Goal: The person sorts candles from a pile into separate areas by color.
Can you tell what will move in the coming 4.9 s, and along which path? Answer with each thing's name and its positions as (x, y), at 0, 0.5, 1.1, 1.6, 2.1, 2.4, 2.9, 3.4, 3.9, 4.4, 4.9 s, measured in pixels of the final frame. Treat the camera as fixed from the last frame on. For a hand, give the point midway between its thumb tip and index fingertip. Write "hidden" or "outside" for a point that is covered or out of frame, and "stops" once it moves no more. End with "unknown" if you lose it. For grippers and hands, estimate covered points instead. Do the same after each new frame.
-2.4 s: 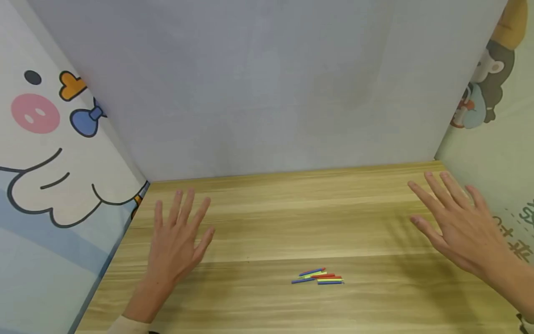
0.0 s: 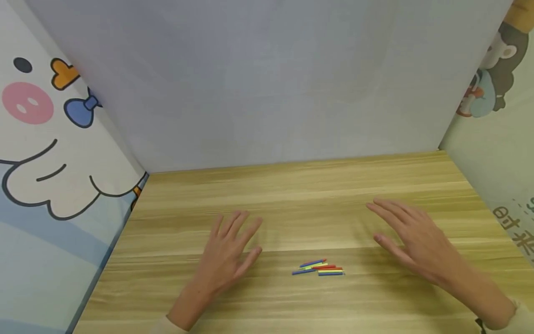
left hand: (258, 229) (270, 239) (279, 246) (283, 254) (286, 260) (286, 262) (287, 264) (288, 266) stops
right hand: (362, 217) (352, 223) (338, 233) (325, 248) (319, 257) stops

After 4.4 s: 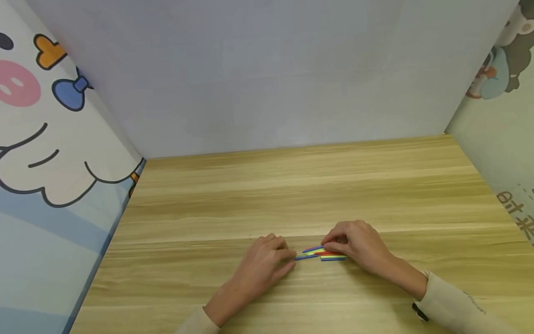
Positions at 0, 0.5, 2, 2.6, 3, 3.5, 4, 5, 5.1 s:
blue candle: (314, 249) (314, 249) (315, 248) (317, 240) (317, 238) (318, 234) (318, 228) (318, 208) (319, 208)
right hand: (317, 242) (317, 242) (318, 241) (321, 233) (323, 231) (323, 227) (322, 222) (323, 205) (323, 204)

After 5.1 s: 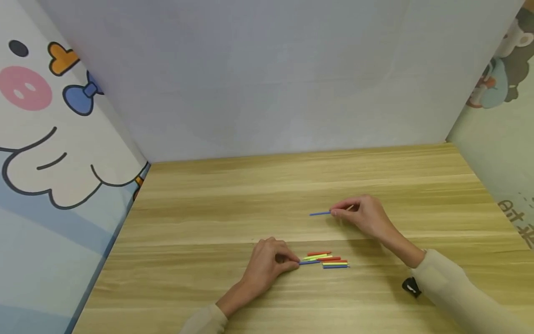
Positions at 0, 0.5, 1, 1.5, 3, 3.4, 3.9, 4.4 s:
blue candle: (320, 213) (321, 211) (320, 209) (318, 207) stops
right hand: (325, 210) (325, 207) (324, 205) (322, 202) (319, 197) stops

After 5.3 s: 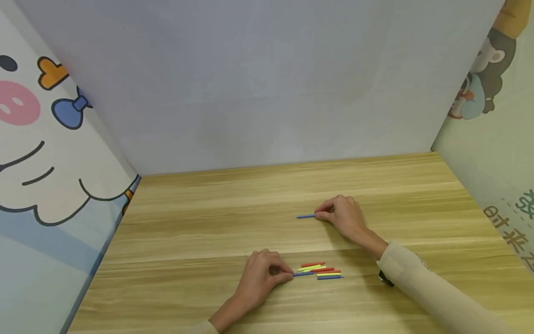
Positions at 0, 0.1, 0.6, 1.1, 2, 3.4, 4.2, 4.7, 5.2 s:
blue candle: (303, 274) (303, 274) (303, 274) (303, 273) (304, 273) (296, 244) (295, 234) (296, 227) (301, 224)
left hand: (289, 268) (289, 268) (290, 268) (289, 267) (289, 268) (282, 242) (282, 231) (283, 226) (288, 221)
right hand: (309, 210) (310, 210) (316, 211) (319, 226) (337, 253) (339, 263) (338, 266) stops

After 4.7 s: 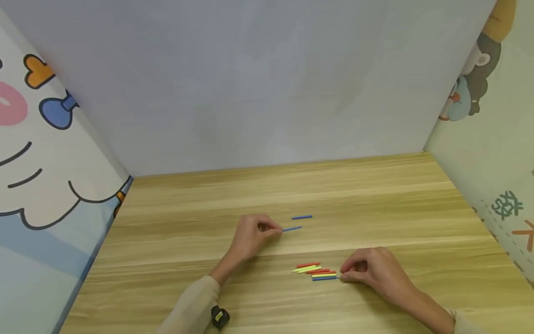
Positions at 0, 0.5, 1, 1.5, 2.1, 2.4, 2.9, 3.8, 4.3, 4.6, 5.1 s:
blue candle: (291, 228) (296, 225) (300, 223) stops
left hand: (278, 227) (282, 222) (286, 220) (287, 219) (288, 218) (289, 218) (290, 217) (287, 218) (288, 225) (289, 230) (288, 245)

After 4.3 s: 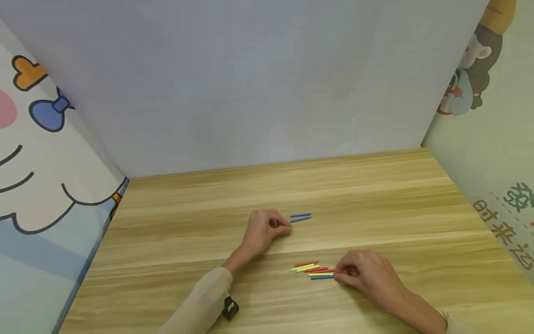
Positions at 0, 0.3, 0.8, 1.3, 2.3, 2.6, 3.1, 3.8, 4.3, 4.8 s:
blue candle: (323, 277) (323, 278) (321, 277) (322, 276) (327, 261) (324, 249) (321, 234) (317, 219) (311, 219) (305, 220)
left hand: (286, 224) (288, 230) (287, 245) (289, 253) (293, 258) stops
right hand: (329, 270) (329, 270) (325, 268) (326, 266) (330, 252) (329, 240) (326, 227) (322, 214) (316, 213) (309, 213)

